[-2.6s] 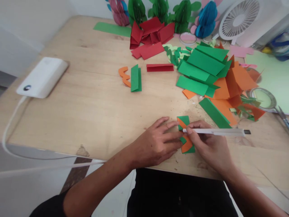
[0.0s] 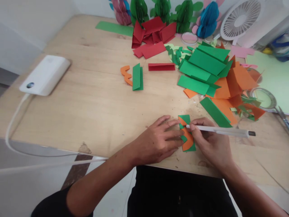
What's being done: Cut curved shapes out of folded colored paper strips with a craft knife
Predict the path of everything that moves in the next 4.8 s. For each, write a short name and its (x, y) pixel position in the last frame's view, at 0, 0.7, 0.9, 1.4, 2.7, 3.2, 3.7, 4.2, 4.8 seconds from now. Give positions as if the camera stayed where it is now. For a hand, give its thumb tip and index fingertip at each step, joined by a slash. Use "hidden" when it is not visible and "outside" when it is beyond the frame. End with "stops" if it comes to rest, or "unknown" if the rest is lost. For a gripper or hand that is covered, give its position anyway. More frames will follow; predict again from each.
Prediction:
white pen: (219, 130) (221, 132) (221, 131) (219, 132) (214, 182) (214, 181) (224, 159) (221, 155) (219, 154)
left hand: (179, 148)/(183, 145) (179, 148)/(182, 145) (179, 148)/(183, 145) (179, 148)/(183, 146) (176, 161)/(184, 150) stops
right hand: (191, 125)/(190, 128) (192, 126)/(191, 131) (192, 126)/(191, 131) (191, 126)/(190, 128) (196, 153)/(190, 145) (196, 153)/(189, 144) (194, 144)/(190, 140) (192, 141)/(190, 141) (191, 141)/(189, 141)

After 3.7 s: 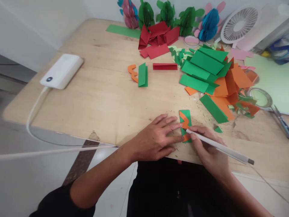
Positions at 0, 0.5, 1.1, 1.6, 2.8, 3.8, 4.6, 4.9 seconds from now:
white pen: (219, 146) (216, 143) (215, 143) (215, 144) (220, 149) (222, 154) stops
right hand: (192, 134)/(189, 131) (190, 132)/(189, 132) (189, 132)/(187, 132) (189, 132)/(188, 133) (194, 134)/(193, 135) (196, 138)/(194, 139) stops

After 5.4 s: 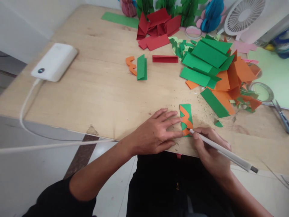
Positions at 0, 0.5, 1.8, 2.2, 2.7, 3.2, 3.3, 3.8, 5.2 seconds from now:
white pen: (222, 149) (219, 151) (219, 138) (216, 137) (216, 138) (217, 138) (224, 138) (224, 142) (224, 144)
right hand: (195, 133)/(194, 135) (192, 135)/(190, 136) (192, 127)/(190, 127) (190, 126)/(188, 127) (190, 126)/(189, 128) (191, 127)/(189, 127) (195, 127)/(192, 126) (195, 129)/(194, 129) (195, 130)/(194, 132)

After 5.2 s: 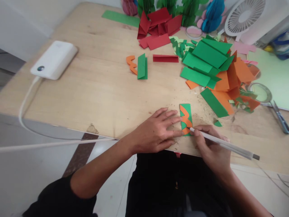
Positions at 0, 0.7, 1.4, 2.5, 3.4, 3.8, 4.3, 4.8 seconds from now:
white pen: (223, 143) (219, 146) (230, 144) (213, 145) (231, 152) (236, 157) (231, 157) (231, 159)
orange curved paper template: (186, 121) (186, 120) (187, 121) (190, 125) (204, 135) (212, 137) (210, 137) (210, 138)
folded green paper strip: (188, 118) (188, 118) (188, 118) (188, 118) (188, 118) (188, 123) (192, 124) (168, 91)
left hand: (175, 141)/(186, 134) (175, 142)/(185, 134) (175, 142)/(184, 136) (185, 123)/(183, 121) (180, 117)/(183, 115) (184, 110)/(185, 107) (182, 110)/(186, 106) (171, 73)/(167, 66)
right hand: (194, 130)/(194, 132) (192, 132)/(190, 135) (201, 130)/(198, 126) (203, 133)/(199, 123) (212, 135)/(209, 126) (220, 138)/(217, 130) (218, 139)/(212, 131) (216, 140)/(213, 132)

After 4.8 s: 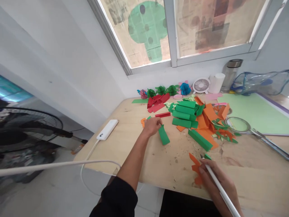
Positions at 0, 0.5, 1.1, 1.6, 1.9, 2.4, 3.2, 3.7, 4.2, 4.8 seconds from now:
white pen: (221, 190) (217, 185) (221, 190) (221, 191) (236, 203) (258, 216) (227, 183) (213, 181) (210, 189) (212, 180)
orange curved paper template: (197, 169) (196, 169) (196, 169) (197, 169) (203, 174) (215, 179) (199, 166) (192, 166) (192, 174) (192, 165)
folded green paper strip: (163, 135) (149, 120) (138, 133) stops
folded green paper strip: (200, 140) (200, 140) (200, 140) (201, 139) (195, 141) (200, 171) (194, 163) (191, 163) (192, 171) (190, 166)
folded green paper strip: (149, 119) (144, 121) (137, 125) stops
orange scalloped paper cutout: (143, 122) (143, 121) (133, 126) stops
left hand: (163, 123)/(161, 119) (156, 127)/(157, 121) (155, 128)/(157, 121) (188, 134)/(190, 130) (180, 137)/(185, 137) (187, 163)/(193, 156) (195, 182)/(196, 171) (182, 188)/(185, 174) (159, 163)/(161, 147) (161, 156)/(162, 145)
right hand: (200, 169)/(200, 163) (199, 169)/(199, 164) (199, 169)/(199, 163) (200, 168)/(199, 163) (208, 174)/(208, 169) (220, 178)/(222, 172) (202, 163)/(204, 158) (193, 163)/(194, 158) (194, 175)/(196, 170) (195, 165)/(196, 159)

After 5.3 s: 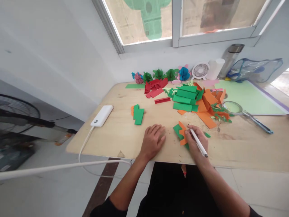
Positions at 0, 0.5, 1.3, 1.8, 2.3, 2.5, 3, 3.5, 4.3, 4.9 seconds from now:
white pen: (198, 141) (196, 142) (200, 139) (188, 141) (187, 149) (185, 148) (181, 148) stops
orange curved paper template: (183, 133) (181, 134) (184, 133) (177, 134) (177, 134) (176, 134) stops
folded green paper strip: (180, 134) (179, 135) (176, 136) stops
left hand: (164, 136)/(165, 128) (175, 130)/(174, 126) (174, 143)/(176, 138) (174, 147)/(174, 134) (175, 146)/(175, 133) (175, 147)/(175, 134) (175, 146)/(175, 135) (174, 142)/(174, 132) (175, 142)/(174, 132) (173, 140)/(173, 131)
right hand: (187, 132)/(187, 128) (185, 132)/(185, 128) (186, 130)/(186, 127) (180, 133)/(179, 130) (181, 139)/(179, 134) (180, 140)/(177, 133) (179, 140)/(174, 132) (180, 139)/(173, 131) (179, 139)/(173, 131) (179, 140)/(174, 133)

